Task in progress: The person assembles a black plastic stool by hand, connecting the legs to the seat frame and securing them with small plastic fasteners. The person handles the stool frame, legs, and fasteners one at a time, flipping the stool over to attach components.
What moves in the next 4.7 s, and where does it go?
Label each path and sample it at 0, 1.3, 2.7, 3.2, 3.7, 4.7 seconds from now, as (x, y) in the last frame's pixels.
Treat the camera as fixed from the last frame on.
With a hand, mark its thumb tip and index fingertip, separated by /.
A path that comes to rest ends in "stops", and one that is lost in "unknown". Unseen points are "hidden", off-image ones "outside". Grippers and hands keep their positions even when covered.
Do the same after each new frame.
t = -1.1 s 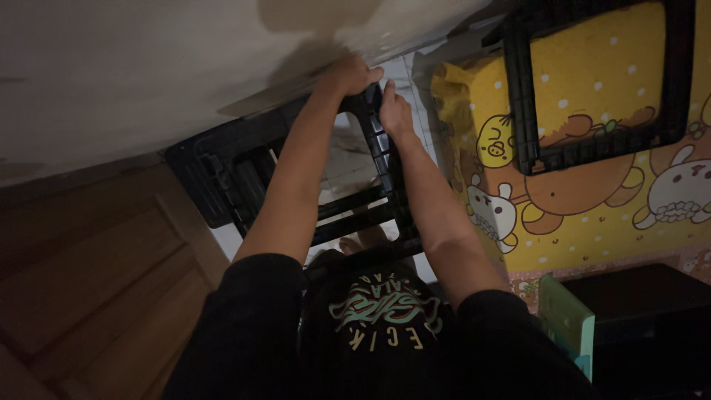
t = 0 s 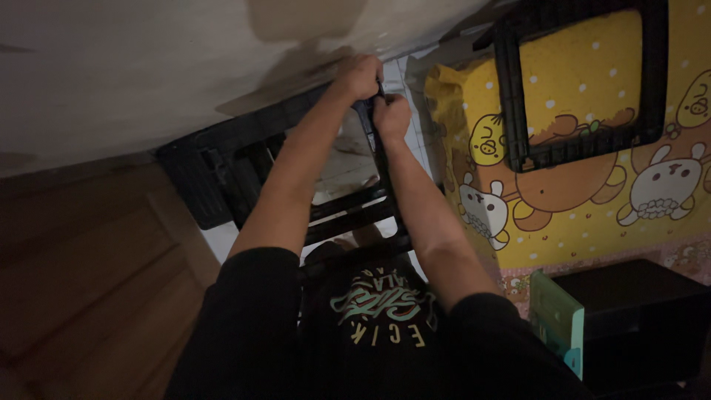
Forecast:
black plastic stool frame: (320, 183) (329, 188) (322, 177) (325, 176) (322, 182) (344, 163)
left hand: (371, 85)/(379, 81) (368, 90)/(368, 78) (395, 64)/(375, 74) (388, 62)/(376, 73) (387, 66)/(373, 79) (224, 108)/(233, 112)
right hand: (380, 98)/(385, 100) (375, 104)/(375, 100) (392, 80)/(389, 105) (391, 81)/(386, 98) (393, 90)/(389, 99) (408, 42)/(418, 51)

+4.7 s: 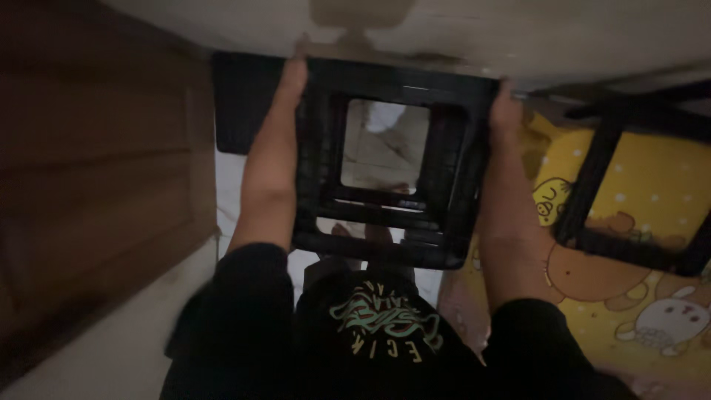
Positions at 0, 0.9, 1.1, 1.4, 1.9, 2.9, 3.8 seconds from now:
black plastic stool frame: (389, 161) (396, 171) (388, 173) (386, 186) (383, 185) (377, 168) (373, 173)
left hand: (302, 54)/(306, 63) (296, 147)/(303, 150) (292, 181)/(300, 184) (288, 193)/(296, 196) (288, 194)/(295, 201) (279, 181)/(286, 181) (316, 189)/(283, 168)
right hand: (507, 80)/(505, 92) (490, 180)/(487, 196) (478, 216)/(471, 228) (476, 228)/(469, 235) (470, 231)/(463, 237) (472, 220)/(463, 219) (443, 209)/(466, 210)

